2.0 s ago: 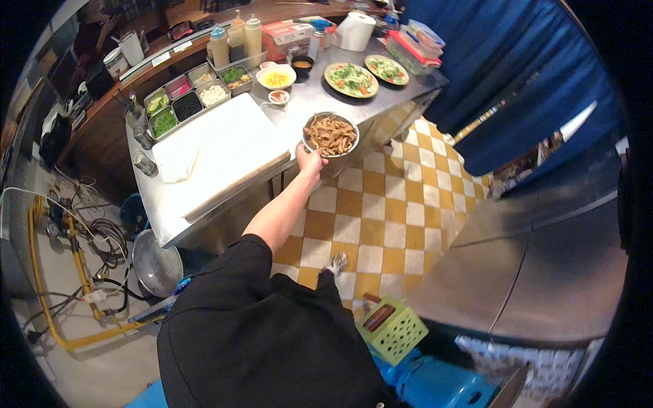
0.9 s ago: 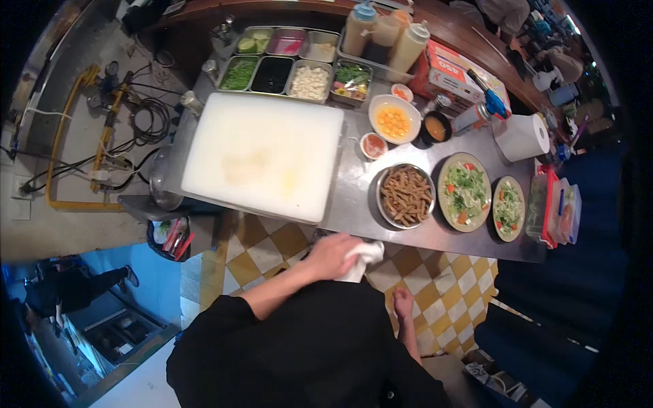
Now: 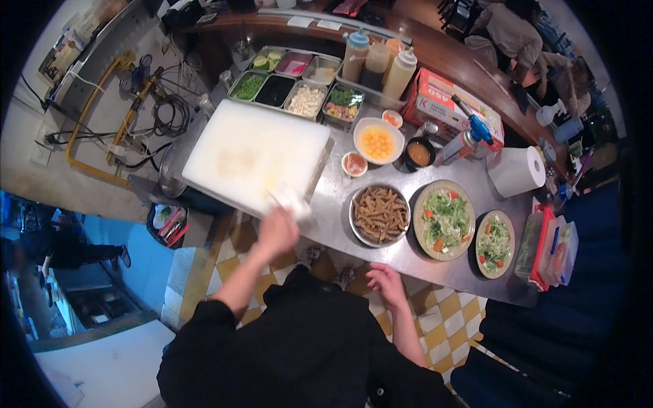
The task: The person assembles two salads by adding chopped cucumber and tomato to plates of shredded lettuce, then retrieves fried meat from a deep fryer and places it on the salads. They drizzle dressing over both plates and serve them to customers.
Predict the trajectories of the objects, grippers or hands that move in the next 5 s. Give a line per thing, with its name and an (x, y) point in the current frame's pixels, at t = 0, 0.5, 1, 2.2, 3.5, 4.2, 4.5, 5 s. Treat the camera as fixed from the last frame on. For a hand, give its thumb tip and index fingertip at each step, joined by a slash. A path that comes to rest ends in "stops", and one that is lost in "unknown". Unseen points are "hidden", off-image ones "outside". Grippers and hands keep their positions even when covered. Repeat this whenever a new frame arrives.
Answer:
white wiping cloth: (291, 204) (289, 241) (337, 273) (219, 152) (245, 144) (250, 128) (239, 121) (234, 100)
left hand: (292, 226)/(290, 215) (271, 233)/(277, 221) (321, 264)/(328, 255) (281, 191)/(276, 186) (242, 172)/(251, 159) (251, 177)/(264, 157) (226, 167)/(258, 142) (232, 118)/(229, 115)
right hand: (372, 274)/(371, 264) (337, 266)/(336, 267) (380, 263)/(377, 260) (380, 279)/(376, 281) (298, 192)/(305, 176) (234, 149)/(241, 133) (233, 145)/(239, 126) (250, 138)/(258, 123)

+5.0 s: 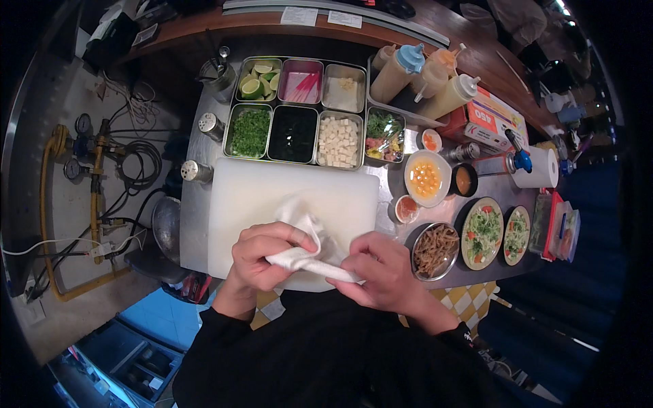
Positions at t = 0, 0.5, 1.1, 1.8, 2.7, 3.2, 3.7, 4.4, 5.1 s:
round steel bowl: (435, 252) (435, 252) (435, 252) (435, 252) (435, 252) (435, 252) (429, 253) (459, 232) (466, 230)
white wiping cloth: (305, 248) (318, 299) (310, 239) (302, 232) (298, 227) (275, 210) stops
bunch of fried meat strips: hidden hidden hidden hidden hidden hidden hidden (458, 217) (479, 222)
left hand: (303, 262)/(295, 258) (272, 310)/(252, 299) (241, 218)/(231, 204) (245, 221)/(242, 210) (267, 224)/(260, 230) (376, 253)/(370, 247) (394, 259)/(396, 261) (433, 229)/(433, 230) (441, 225)/(440, 226)
right hand: (335, 274)/(347, 261) (365, 337)/(382, 322) (390, 206)/(400, 200) (359, 226)/(361, 215) (411, 275)/(415, 263) (462, 281)/(464, 271) (439, 270)/(445, 246) (469, 240)/(468, 228) (493, 229)/(489, 217)

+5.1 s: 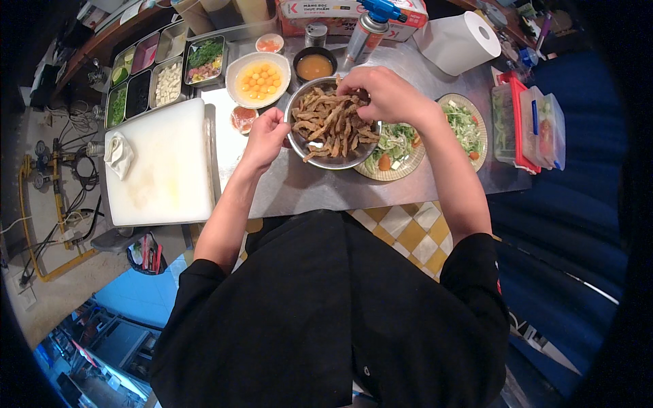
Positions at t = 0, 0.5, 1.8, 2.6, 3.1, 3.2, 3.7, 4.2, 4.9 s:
round steel bowl: (333, 123) (329, 116) (292, 113) (329, 122) (324, 112) (318, 109) (307, 107) (296, 121) (317, 129)
bunch of fried meat strips: (349, 108) (379, 94) (379, 122) hidden hidden hidden hidden hidden hidden
bunch of fried meat strips: hidden hidden hidden (343, 116) (386, 119) (377, 120) (388, 127) (384, 126) hidden
left hand: (290, 125)/(287, 126) (286, 119)/(283, 121) (247, 126)/(244, 128) (287, 125)/(284, 127) (280, 120)/(279, 121) (274, 119)/(272, 119) (261, 118)/(259, 118) (251, 130)/(249, 131) (274, 134)/(272, 135)
right hand: (363, 108)/(345, 92) (394, 104)/(381, 84) (401, 146)/(408, 143) (359, 129)/(349, 111) (395, 118)/(391, 100) (389, 127)/(387, 107) (397, 146)/(396, 126) (399, 128)/(399, 121) (345, 145)/(342, 114)

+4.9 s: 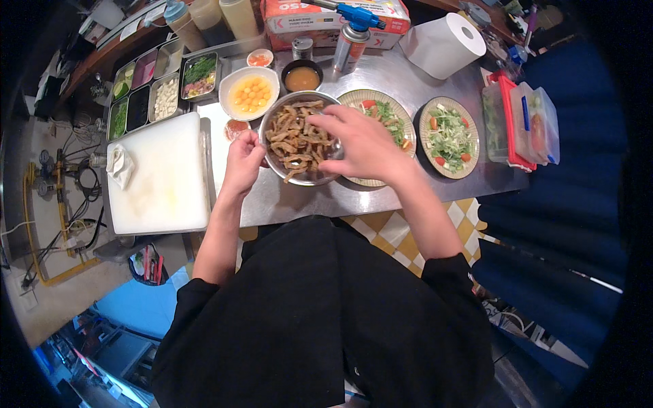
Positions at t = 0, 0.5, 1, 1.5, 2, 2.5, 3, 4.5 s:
round steel bowl: (304, 138) (323, 132) (297, 122) (270, 121) (270, 124) (323, 125) (438, 136) (437, 117)
bunch of fried meat strips: (316, 138) (344, 123) (374, 128) (363, 136) (376, 134) hidden hidden hidden
bunch of fried meat strips: hidden hidden hidden hidden hidden (311, 119) (414, 135) (473, 154)
left hand: (264, 144)/(262, 146) (280, 137)/(278, 137) (256, 134)/(252, 135) (227, 139)/(222, 141) (229, 142)/(225, 144) (276, 132)/(273, 134) (404, 135)/(403, 135) (404, 123)/(402, 125)
right hand: (330, 152)/(325, 121) (352, 127)/(351, 116) (382, 135)/(384, 121) (367, 135)/(361, 121) (394, 153)/(394, 143) (392, 147)/(399, 130) (437, 142)/(430, 120) (471, 132)/(476, 110)

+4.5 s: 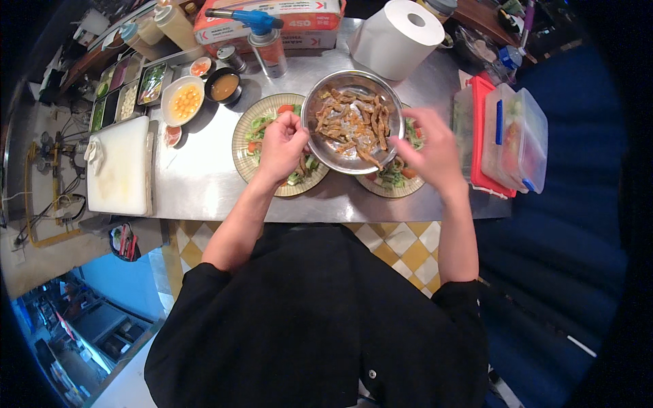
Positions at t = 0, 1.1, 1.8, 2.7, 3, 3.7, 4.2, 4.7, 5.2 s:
round steel bowl: (352, 121) (362, 143) (310, 104) (351, 140) (357, 144) (329, 128) (300, 119) (333, 131) (339, 132)
bunch of fried meat strips: (365, 120) (378, 140) (396, 142) hidden hidden (393, 141) stops
bunch of fried meat strips: hidden hidden hidden hidden hidden (339, 134) (339, 134) (349, 144) (349, 132)
left hand: (306, 129)/(302, 132) (318, 142)/(314, 143) (267, 116)/(263, 118) (306, 137)/(302, 139) (311, 141)/(308, 142) (285, 131)/(282, 132) (255, 129)/(252, 130) (289, 136)/(285, 137) (296, 136)/(293, 138)
right hand: (395, 141)/(406, 112) (387, 150)/(383, 131) (398, 144)/(399, 127) (351, 143)/(350, 116) (357, 141)/(352, 126) (403, 131)/(403, 125) (408, 152)/(407, 139) (362, 159)/(371, 145) (357, 137)/(362, 132)

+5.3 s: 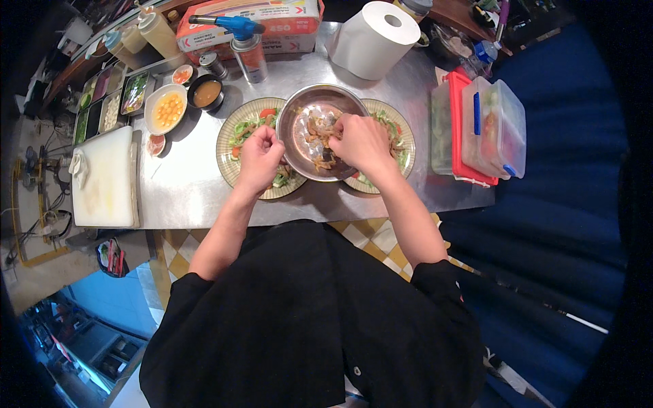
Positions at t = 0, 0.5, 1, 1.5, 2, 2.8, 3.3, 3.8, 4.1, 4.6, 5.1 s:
round steel bowl: (323, 133) (321, 132) (297, 139) (260, 142) (252, 143) (167, 161) (178, 155) (251, 135) (273, 139) (289, 143) (266, 136)
bunch of fried meat strips: (326, 131) (328, 133) (308, 132) (272, 137) (264, 134) (282, 141) (279, 143) hidden hidden hidden hidden
left hand: (282, 140)/(278, 143) (279, 142)/(276, 143) (256, 155)/(253, 156) (227, 164)/(224, 167) (218, 166)/(215, 169) (148, 198)/(147, 200) (154, 192)/(153, 193) (213, 160)/(210, 164) (231, 156)/(228, 159) (246, 155)/(242, 158) (222, 156)/(220, 157)
right hand: (337, 137)/(341, 132) (342, 140)/(340, 130) (318, 125)/(311, 115) (275, 132)/(271, 124) (267, 130)/(262, 118) (290, 147)/(286, 132) (316, 106)/(309, 99) (264, 166)/(265, 160) (270, 147)/(274, 137) (283, 143)/(288, 137) (347, 124)/(350, 122)

